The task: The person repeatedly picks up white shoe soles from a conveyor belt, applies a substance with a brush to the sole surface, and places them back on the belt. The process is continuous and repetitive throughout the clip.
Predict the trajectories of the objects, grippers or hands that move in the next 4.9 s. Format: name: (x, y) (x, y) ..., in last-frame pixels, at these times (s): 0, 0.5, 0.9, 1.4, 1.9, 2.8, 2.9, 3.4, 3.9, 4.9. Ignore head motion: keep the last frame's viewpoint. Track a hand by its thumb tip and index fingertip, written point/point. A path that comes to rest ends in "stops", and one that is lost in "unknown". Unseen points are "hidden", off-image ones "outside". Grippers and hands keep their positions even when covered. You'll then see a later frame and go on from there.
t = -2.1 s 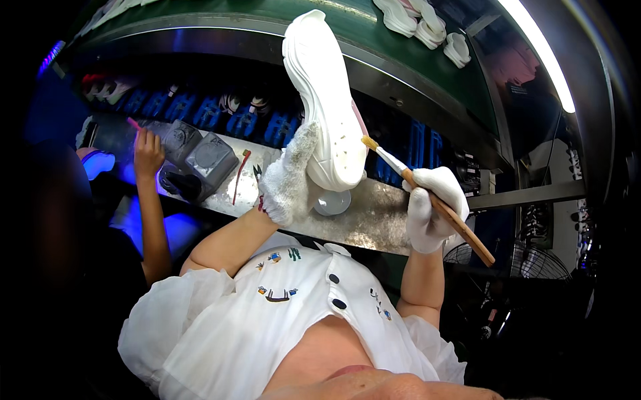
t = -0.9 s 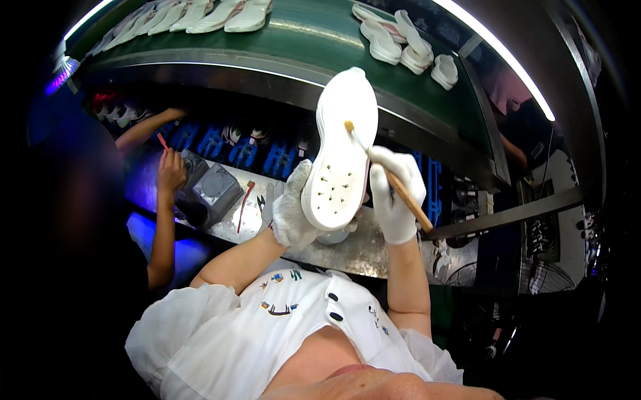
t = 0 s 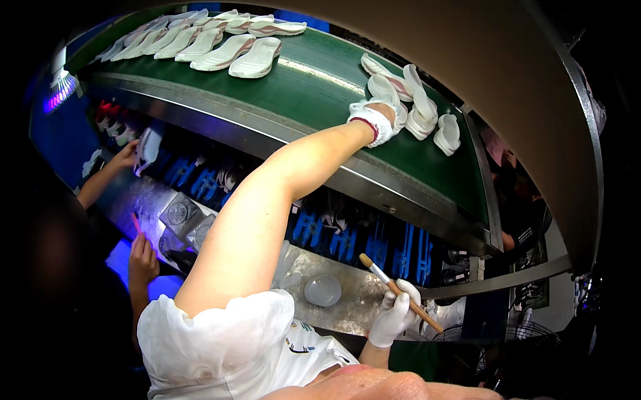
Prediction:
wooden-handled brush: (401, 292) (425, 274) (430, 276) (425, 272) (417, 291) (424, 307) (415, 302) (412, 326) (401, 313) (427, 295)
white shoe sole with pink stripe: (385, 96) (338, 158) (359, 189) (365, 226) (352, 222) (341, 101) (313, 44) hidden hidden hidden
white shoe sole with pink stripe: (419, 92) (419, 92) (419, 92) (419, 92) (419, 92) (419, 92) (419, 92) (373, 71) (324, 54) (346, 201)
left hand: (382, 140)/(376, 127) (250, 133)/(299, 136) (324, 194)/(354, 192) (348, 281)/(348, 232) (344, 270)/(342, 226) (302, 92)/(352, 107) (282, 43)/(312, 40) (439, 120)/(431, 110) (336, 58)/(327, 51) (331, 224)/(334, 200)
right hand: (405, 293)/(401, 281) (438, 280)/(429, 269) (444, 279)/(435, 269) (421, 263)/(421, 254) (399, 275)/(405, 270) (421, 306)/(424, 296) (415, 299)/(415, 290) (410, 324)/(411, 318) (400, 309)/(399, 304) (434, 294)/(431, 284)

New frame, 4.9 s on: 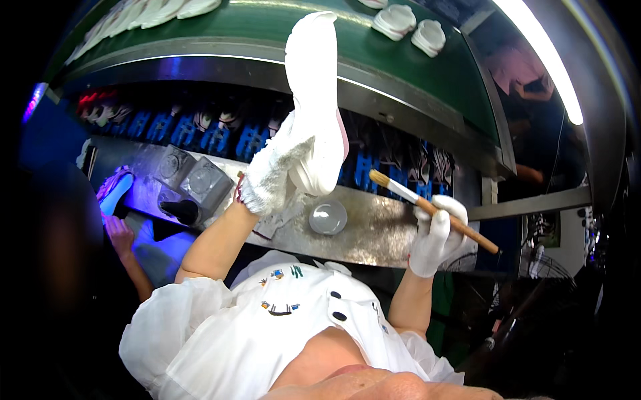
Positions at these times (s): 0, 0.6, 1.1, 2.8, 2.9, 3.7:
wooden-handled brush: (434, 211) (423, 178) (411, 210) (413, 239) (411, 232) (388, 220)
white shoe sole with pink stripe: (316, 102) (333, 146) (310, 137) hidden hidden hidden
left hand: (307, 134)/(313, 112) (325, 198)/(331, 158) (308, 166)/(317, 140) (386, 18)/(385, 5) (380, 21)/(382, 7) (347, 44)/(340, 37)
right hand: (440, 209)/(436, 199) (420, 167)/(418, 157) (391, 194)/(393, 186) (411, 234)/(411, 231) (406, 227)/(407, 223) (379, 219)/(379, 214)

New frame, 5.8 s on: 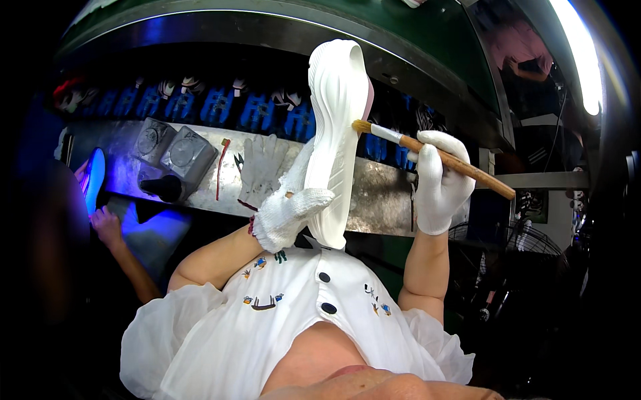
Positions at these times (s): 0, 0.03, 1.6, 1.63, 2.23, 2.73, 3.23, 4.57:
wooden-handled brush: (434, 156) (435, 153) (442, 169) (439, 167) (433, 190) (434, 184) (438, 171) (447, 194)
white shoe sole with pink stripe: (337, 142) (336, 143) outside outside hidden hidden hidden hidden
white shoe sole with pink stripe: outside outside outside outside outside (287, 12) (334, 96) (281, 86)
left hand: (327, 194)/(326, 147) (327, 196)/(327, 149) outside outside outside (227, 16)/(306, 12) (332, 151)/(322, 102) (234, 112)/(291, 94)
right hand: (426, 146)/(422, 136) (426, 143)/(423, 133) (447, 165)/(441, 154) (445, 165)/(439, 155) (433, 186)/(427, 178) (440, 182)/(434, 173) (440, 164)/(433, 151) (442, 187)/(443, 175)

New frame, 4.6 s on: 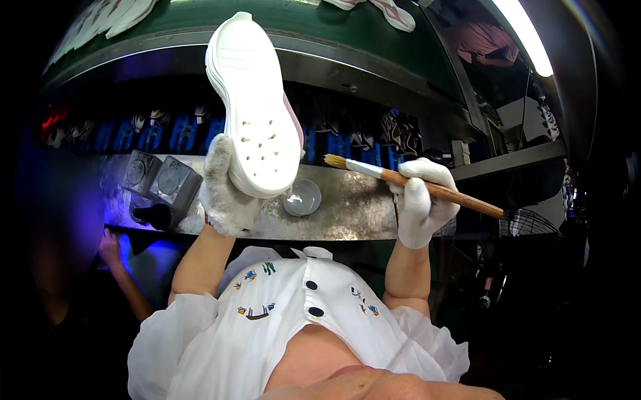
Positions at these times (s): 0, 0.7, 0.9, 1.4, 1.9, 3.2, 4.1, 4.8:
wooden-handled brush: (414, 184) (408, 203) (406, 210) (407, 197) (417, 178) (410, 199) (409, 204) (392, 203)
white shoe sole with pink stripe: (254, 105) outside outside outside hidden hidden hidden hidden
white shoe sole with pink stripe: outside outside outside (254, 22) (281, 119) (236, 127) outside outside
white shoe sole with pink stripe: (393, 13) (393, 13) (393, 13) (393, 13) (393, 13) (393, 13) (393, 13) outside
left hand: (217, 131)/(266, 114) outside (345, 14)/outside (198, 21)/(220, 18) (274, 137)/(276, 109) (216, 128)/(255, 106) outside outside
right hand: (408, 179)/(408, 168) (410, 203)/(404, 195) (410, 207)/(405, 201) (409, 193)/(403, 187) (424, 174)/(415, 164) (401, 190)/(401, 179) (404, 201)/(403, 196) (390, 200)/(387, 194)

